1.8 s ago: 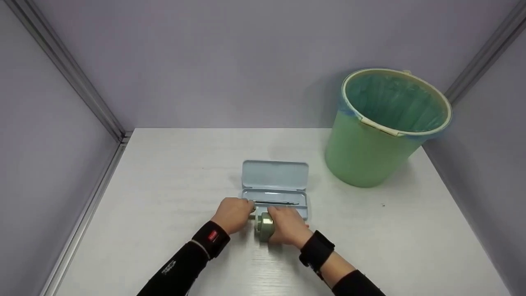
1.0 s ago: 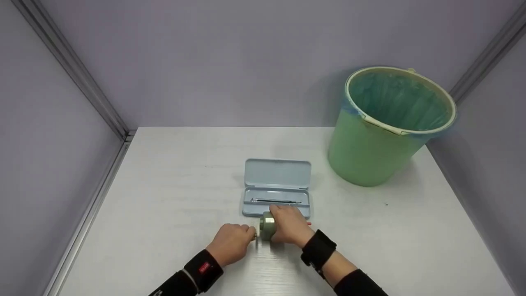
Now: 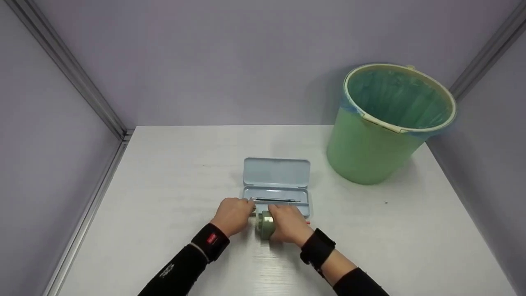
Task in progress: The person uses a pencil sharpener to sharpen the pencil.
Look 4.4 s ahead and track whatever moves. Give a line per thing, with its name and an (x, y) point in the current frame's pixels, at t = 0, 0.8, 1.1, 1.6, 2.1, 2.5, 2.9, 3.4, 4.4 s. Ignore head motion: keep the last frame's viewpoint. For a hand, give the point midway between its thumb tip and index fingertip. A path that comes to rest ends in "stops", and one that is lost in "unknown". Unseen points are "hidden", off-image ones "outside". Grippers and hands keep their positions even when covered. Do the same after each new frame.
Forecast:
left hand: (249, 208) (252, 234) (250, 235) (249, 218) (249, 212) (250, 233) (250, 238) (248, 221) (251, 227)

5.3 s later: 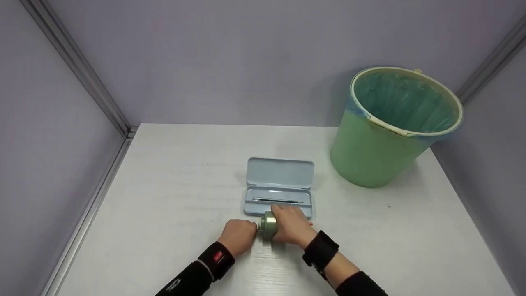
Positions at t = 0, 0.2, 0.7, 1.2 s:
left hand: (252, 231) (252, 233) (253, 232) (251, 209)

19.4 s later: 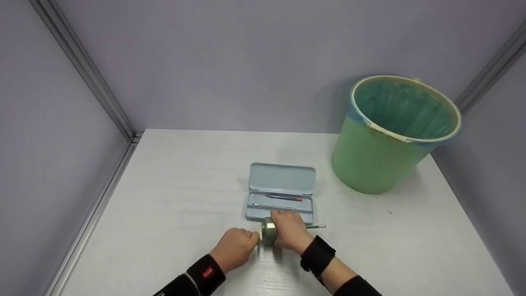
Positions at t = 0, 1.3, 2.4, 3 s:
left hand: (254, 237) (253, 214) stops

